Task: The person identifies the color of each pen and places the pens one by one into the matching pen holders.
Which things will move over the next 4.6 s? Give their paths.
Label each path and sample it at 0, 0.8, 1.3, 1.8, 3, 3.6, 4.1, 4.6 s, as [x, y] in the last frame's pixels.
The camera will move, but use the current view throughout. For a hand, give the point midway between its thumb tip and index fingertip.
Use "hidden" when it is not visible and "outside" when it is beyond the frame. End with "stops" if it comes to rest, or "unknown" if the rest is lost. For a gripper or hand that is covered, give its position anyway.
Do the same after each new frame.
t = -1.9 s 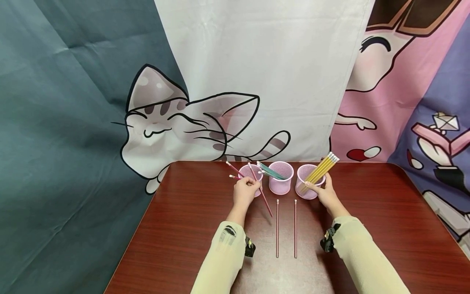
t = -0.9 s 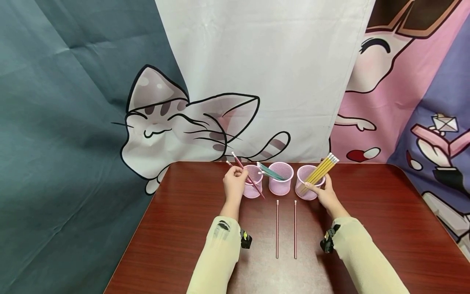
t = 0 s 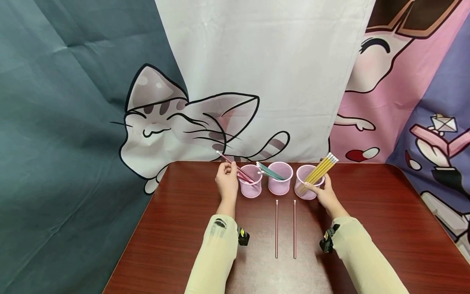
red pencil: [237, 167] [242, 175] [243, 176] [243, 177] hidden hidden hidden hidden
left hand: [233, 165] [239, 175] [241, 179] [242, 181] [240, 183] [267, 203] [278, 218] [277, 220]

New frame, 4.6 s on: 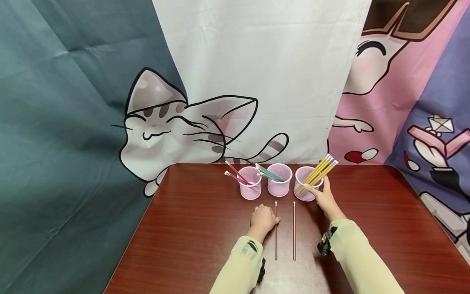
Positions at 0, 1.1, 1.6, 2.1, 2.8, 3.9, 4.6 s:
red pencil: [276, 230] [274, 219] [275, 210] [274, 204] [270, 194] [263, 183] [252, 171]
left hand: [276, 222] [276, 212] [277, 203] [276, 198] [272, 188] [264, 177] [250, 165]

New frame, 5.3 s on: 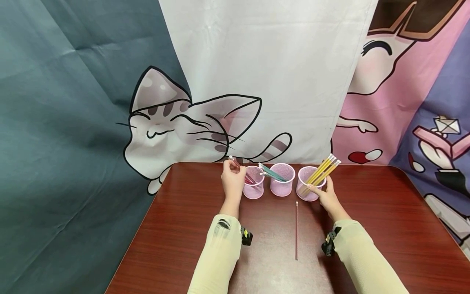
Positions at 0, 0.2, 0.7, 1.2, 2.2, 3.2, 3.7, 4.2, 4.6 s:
left hand: [239, 167] [239, 169] [241, 177] [241, 183] [291, 219] [298, 229] [295, 229] stops

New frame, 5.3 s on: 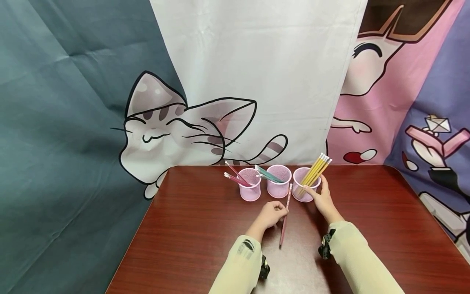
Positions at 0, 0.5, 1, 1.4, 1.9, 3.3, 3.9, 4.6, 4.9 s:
red pencil: [286, 216] [281, 200] [277, 193] [274, 189] [269, 185] [247, 173] [240, 170] [237, 175] [239, 179]
left hand: [287, 214] [282, 200] [277, 194] [274, 190] [269, 186] [246, 173] [239, 170] [235, 174] [237, 178]

